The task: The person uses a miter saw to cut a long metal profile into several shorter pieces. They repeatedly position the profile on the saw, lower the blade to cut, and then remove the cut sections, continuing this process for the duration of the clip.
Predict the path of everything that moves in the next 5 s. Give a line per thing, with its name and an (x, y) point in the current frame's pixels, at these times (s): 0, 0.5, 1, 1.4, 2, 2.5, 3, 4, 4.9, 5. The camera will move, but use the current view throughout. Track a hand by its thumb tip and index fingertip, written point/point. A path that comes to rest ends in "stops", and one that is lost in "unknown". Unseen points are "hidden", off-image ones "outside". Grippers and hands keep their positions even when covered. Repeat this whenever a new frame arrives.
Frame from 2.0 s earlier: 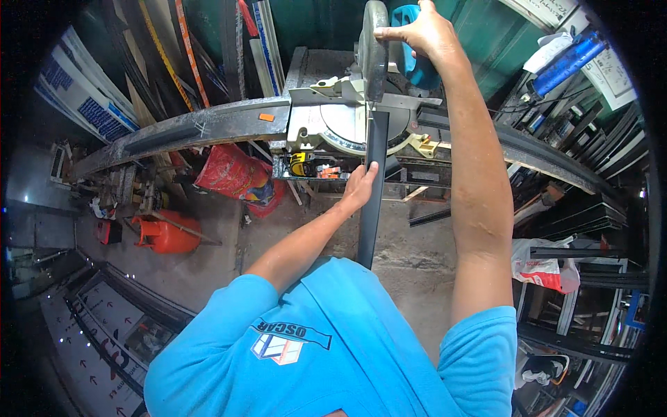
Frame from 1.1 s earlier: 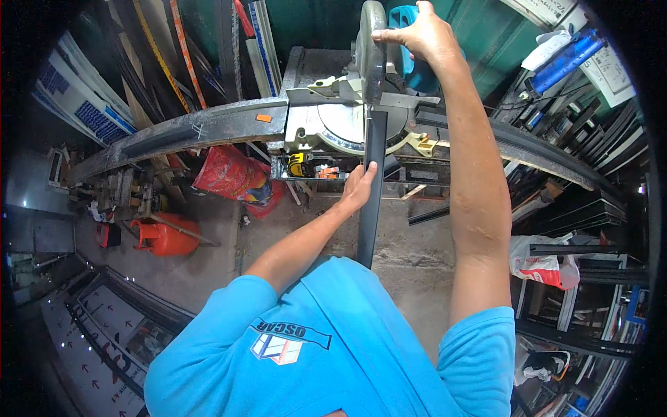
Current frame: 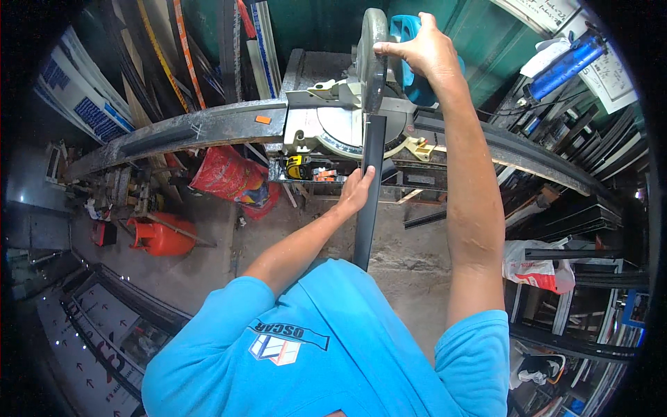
miter saw head with teal handle: (388, 60) (389, 62) (387, 63) (388, 65) (388, 66) (388, 66) (386, 39) (412, 52) (444, 72) (449, 76)
dark gray metal profile: (369, 192) (370, 191) (369, 191) (370, 192) (370, 192) (370, 192) (372, 191) (148, 175) (173, 126) (177, 125)
left hand: (369, 166)/(368, 182) (371, 167)/(369, 182) (370, 166)/(369, 181) (371, 166)/(368, 181) (370, 166)/(369, 181) (370, 166)/(368, 183) (374, 166)/(365, 181) (112, 190)/(128, 168) (138, 128)/(141, 132) (145, 128)/(147, 130)
right hand: (375, 49)/(424, 19) (377, 53)/(425, 22) (375, 55)/(425, 23) (376, 57)/(425, 23) (376, 61)/(425, 28) (376, 60)/(425, 27) (384, 21)/outside (440, 7)/(457, 1) (496, 36)/(509, 29) (502, 40)/(515, 34)

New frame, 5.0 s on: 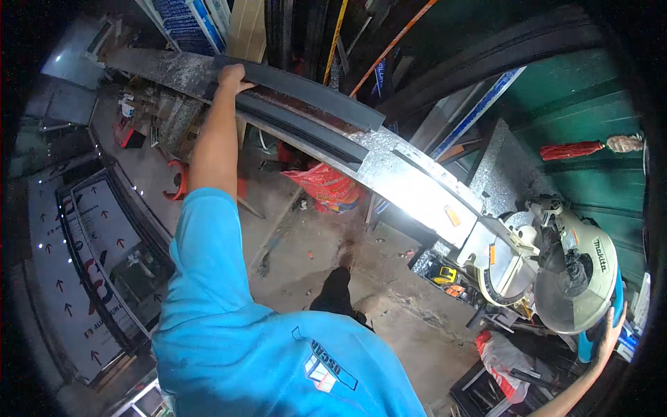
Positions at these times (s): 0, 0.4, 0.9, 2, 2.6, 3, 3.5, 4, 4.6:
miter saw head with teal handle: (577, 274) (578, 274) (578, 274) (580, 273) (581, 297) (584, 294) stops
dark gray metal profile: (300, 89) (299, 92) (298, 98) (299, 123) stops
dark gray metal profile with orange film: (292, 123) (292, 123) (292, 123) (390, 246) (477, 298) (481, 314) (473, 329) stops
left hand: (246, 63)/(246, 66) (245, 69)/(236, 67) (253, 80)/(244, 79) (351, 256)/(363, 213) (477, 289)/(474, 269) (490, 293)/(490, 278) (485, 308)/(476, 299) stops
right hand: (615, 310)/(623, 301) (615, 310)/(623, 301) (614, 306)/(621, 296) (614, 294)/(633, 284) (575, 307)/(596, 295) (593, 295)/(599, 282) (589, 294)/(601, 282) (601, 285)/(612, 278) (590, 294)/(609, 280)

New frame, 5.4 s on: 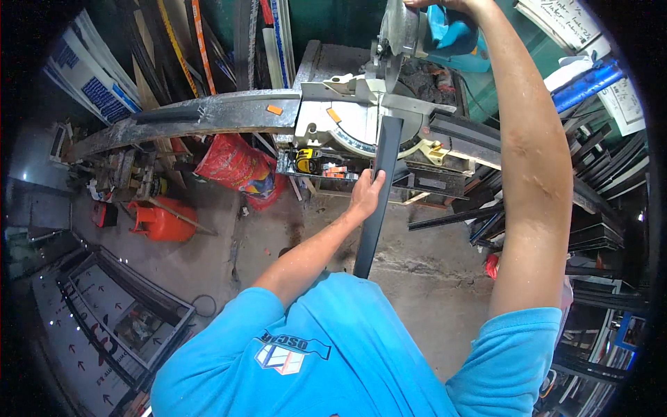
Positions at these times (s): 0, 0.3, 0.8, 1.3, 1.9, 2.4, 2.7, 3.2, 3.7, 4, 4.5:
miter saw head with teal handle: (411, 29) (412, 34) (412, 42) (409, 48) (412, 50) (412, 50) (412, 51) (411, 53) (412, 39) stops
dark gray metal profile with orange film: (378, 196) (378, 194) (377, 195) (376, 196) (378, 196) (378, 195) (379, 196) (379, 196) (378, 195) (372, 202) (294, 175)
left hand: (382, 171)/(376, 177) (381, 169)/(376, 177) (381, 169)/(376, 180) (381, 166)/(374, 177) (383, 167)/(375, 177) (384, 167)/(376, 176) (384, 167)/(377, 177) (384, 167)/(377, 177) (385, 173)/(377, 181) (378, 187)/(372, 187) (317, 175)/(303, 153)
right hand: (412, 7)/(433, 6) (412, 18)/(445, 1) (411, 31)/(449, 14) (404, 36)/(447, 19) (404, 40)/(446, 19) (405, 41)/(451, 16) (405, 42)/(452, 18) (403, 46)/(451, 20) (405, 23)/(442, 9) (410, 17)/(443, 2) (411, 17)/outside

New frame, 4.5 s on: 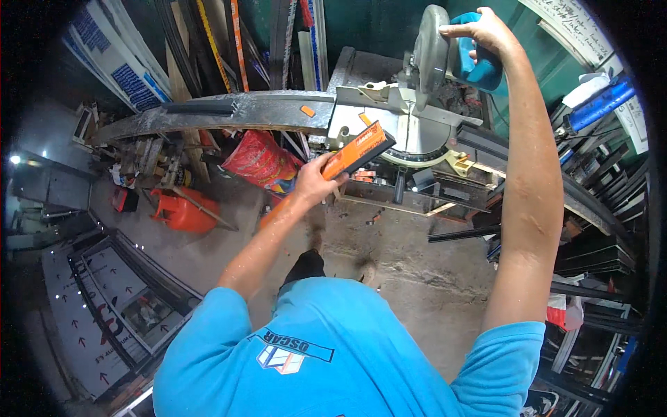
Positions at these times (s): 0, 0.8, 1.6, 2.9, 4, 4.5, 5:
dark gray metal profile with orange film: (325, 175) (320, 103) (322, 109) (319, 104) (337, 105) stops
left hand: (348, 176)/(336, 155) (341, 107)/(357, 91) (343, 112)/(360, 95) (332, 108)/(355, 99) (349, 112)/(367, 101) stops
right hand: (445, 31)/(476, 11) (452, 39)/(485, 19) (449, 31)/(469, 29) unknown

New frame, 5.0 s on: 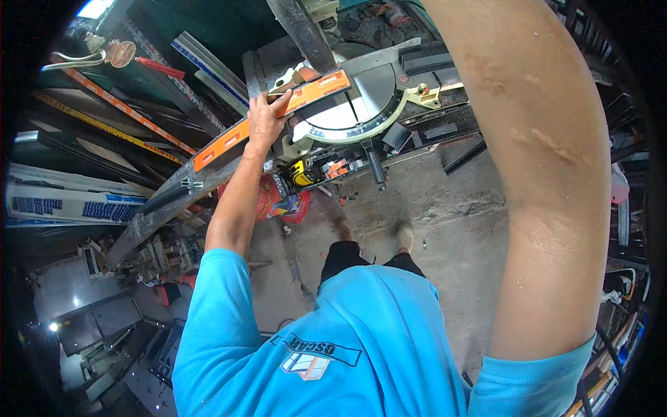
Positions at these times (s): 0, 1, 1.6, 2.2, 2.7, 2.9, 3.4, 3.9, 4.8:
miter saw head with teal handle: hidden hidden hidden (316, 33) (319, 18) (324, 27) (325, 41) (329, 46) (329, 46)
left hand: (287, 115)/(291, 91) (289, 114)/(291, 90) (287, 114)/(292, 90) (292, 113)/(295, 89) (295, 110)/(298, 86) stops

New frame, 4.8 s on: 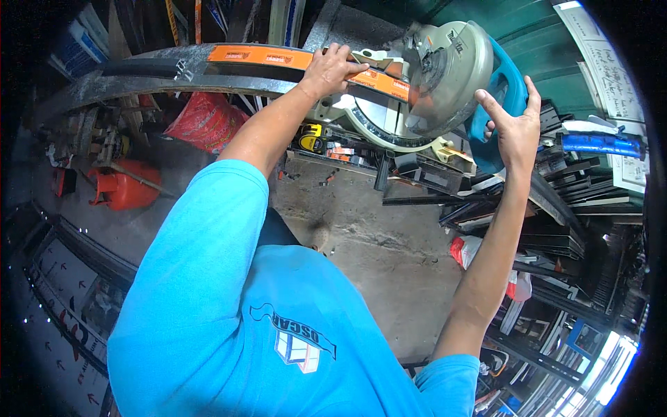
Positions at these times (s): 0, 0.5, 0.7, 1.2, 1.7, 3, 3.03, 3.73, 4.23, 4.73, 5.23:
miter saw head with teal handle: (459, 83) (457, 83) (457, 84) (458, 86) (456, 85) (477, 65) (479, 66) (467, 49) (466, 50) (454, 46) (449, 48)
dark gray metal profile with orange film: (312, 65) (311, 64) (312, 64) (314, 64) (312, 64) (288, 31) (276, 29) (311, 75) (319, 69) (316, 64) (313, 65)
left hand: (343, 78)/(368, 65) (344, 79)/(368, 66) (345, 78)/(368, 66) (344, 77)/(369, 66) (343, 77)/(368, 66) (295, 15)/outside outside (266, 64)/(267, 63) (320, 81)/(342, 61) (316, 75)/(336, 58) (323, 74)/(336, 57)
right hand: (478, 93)/(521, 83) (477, 94)/(520, 83) (476, 95)/(520, 84) (474, 98)/(521, 86) (471, 100)/(519, 87) (505, 39)/(533, 43) (509, 41)/(537, 47) (492, 17)/(495, 21) (497, 4)/(501, 18) outside/(491, 6) outside/(489, 4)

